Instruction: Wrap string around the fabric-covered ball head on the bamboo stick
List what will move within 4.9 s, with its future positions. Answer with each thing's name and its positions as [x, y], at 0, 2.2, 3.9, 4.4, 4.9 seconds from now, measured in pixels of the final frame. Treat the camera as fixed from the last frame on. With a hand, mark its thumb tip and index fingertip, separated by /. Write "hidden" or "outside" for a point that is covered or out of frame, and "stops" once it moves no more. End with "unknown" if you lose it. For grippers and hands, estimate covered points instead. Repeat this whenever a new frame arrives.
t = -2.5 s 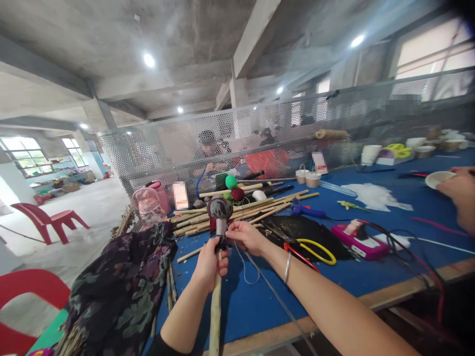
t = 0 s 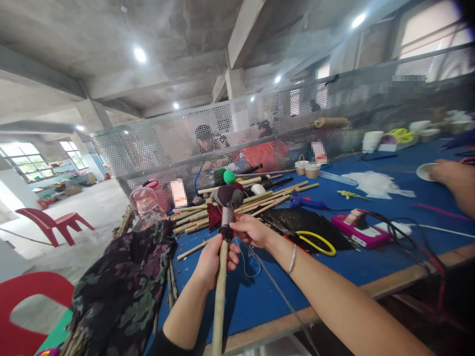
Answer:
bamboo stick with fabric-covered ball head: [222, 272] [198, 271] [202, 263] [200, 259] [203, 275]
thin gray string: [256, 258] [222, 259] [222, 261] [222, 261] [235, 275]
left hand: [222, 233]/[233, 240] [194, 221]/[199, 230] [202, 225]/[206, 234] [198, 225]/[203, 234] [209, 227]/[213, 235]
right hand: [229, 225]/[229, 226] [219, 219]/[226, 224] [232, 195]/[240, 193] [216, 192]/[221, 187] [211, 224]/[211, 229]

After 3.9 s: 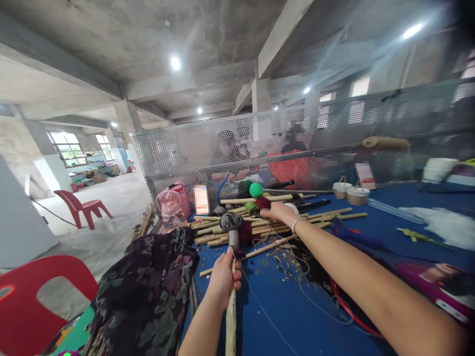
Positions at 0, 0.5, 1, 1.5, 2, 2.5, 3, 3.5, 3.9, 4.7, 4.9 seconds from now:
bamboo stick with fabric-covered ball head: [232, 292] [229, 285] [236, 310] [243, 321] [238, 322] [241, 323] [250, 329] [264, 343] [269, 244] [262, 326] [267, 335]
thin gray string: [255, 295] [255, 295] [268, 315] [307, 323] [304, 311] [305, 328] [304, 319] [298, 324] [301, 312] [304, 312] [306, 314]
left hand: [234, 245]/[236, 256] [228, 243]/[231, 254] [244, 250]/[246, 260] [254, 257]/[257, 260] [250, 255]/[253, 259] [252, 256]/[252, 263] [254, 256]/[268, 271] [244, 256]/[269, 290] [280, 266]/[263, 250] [279, 274]/[261, 279] [280, 282]/[272, 279]
right hand: [262, 212]/[270, 211] [244, 206]/[249, 201] [248, 248]/[244, 252] [276, 256]/[275, 269] [274, 250]/[288, 265] [269, 258]/[288, 275] [269, 258]/[283, 271] [273, 269]/[263, 267] [271, 251]/[268, 254] [273, 255]/[280, 263] [275, 258]/[279, 260]

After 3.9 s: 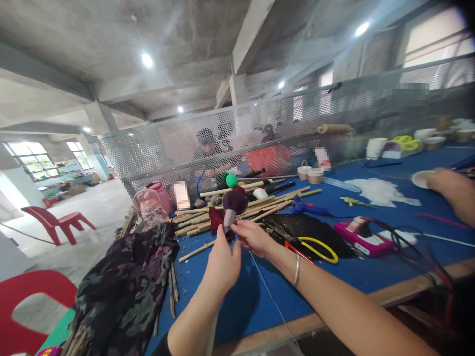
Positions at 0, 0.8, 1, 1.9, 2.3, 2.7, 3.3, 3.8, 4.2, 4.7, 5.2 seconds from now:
bamboo stick with fabric-covered ball head: [230, 222] [220, 284] [221, 288] [221, 289] [221, 281] [221, 281] [227, 290] [222, 289] [222, 285] [225, 294] [220, 289]
thin gray string: [260, 273] [262, 272] [262, 273] [263, 272] [263, 268] [263, 269] [265, 275] [265, 273] [262, 271] [265, 271] [271, 273]
left hand: [237, 237]/[226, 227] [234, 242]/[222, 250] [232, 247]/[230, 248] [231, 242]/[228, 243] [231, 238]/[226, 242] [231, 237]/[227, 241] [238, 244]/[229, 235] [232, 241]/[225, 236] [231, 238]/[229, 241] [238, 247]/[227, 234] [228, 244]/[222, 237]

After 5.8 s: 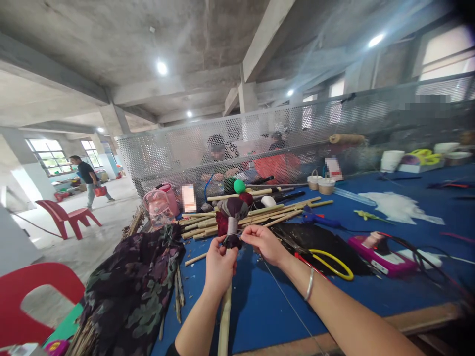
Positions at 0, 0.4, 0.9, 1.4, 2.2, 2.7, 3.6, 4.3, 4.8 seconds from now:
bamboo stick with fabric-covered ball head: [227, 291] [227, 292] [227, 290] [232, 275] [227, 288] [229, 292] [230, 294] [223, 293] [226, 291]
left hand: [237, 246]/[230, 239] [237, 249]/[230, 240] [238, 247]/[229, 240] [241, 248]/[241, 242] [225, 232]/[237, 244] [232, 234]/[236, 244] [234, 240]/[242, 257] [235, 240]/[231, 246] [233, 238]/[229, 246]

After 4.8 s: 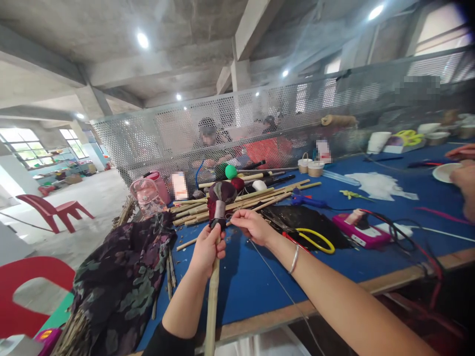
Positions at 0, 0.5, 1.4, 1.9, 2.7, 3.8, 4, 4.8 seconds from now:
bamboo stick with fabric-covered ball head: [215, 272] [216, 272] [225, 240] [215, 271] [231, 267] [220, 272] [220, 276] [223, 269]
left hand: [221, 223]/[218, 230] [222, 223]/[218, 230] [233, 230]/[221, 219] [227, 227]/[226, 231] [229, 228]/[240, 234] [217, 225]/[225, 235] [225, 227]/[230, 238] [231, 222]/[232, 230]

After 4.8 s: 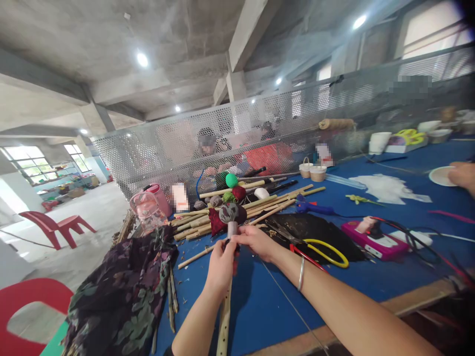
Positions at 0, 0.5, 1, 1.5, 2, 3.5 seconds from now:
bamboo stick with fabric-covered ball head: [228, 291] [221, 296] [224, 299] [223, 303] [222, 296] [225, 301]
left hand: [234, 236]/[235, 245] [219, 236]/[226, 245] [227, 241]/[231, 261] [230, 242]/[232, 248] [225, 240]/[228, 247] [239, 251]/[229, 245]

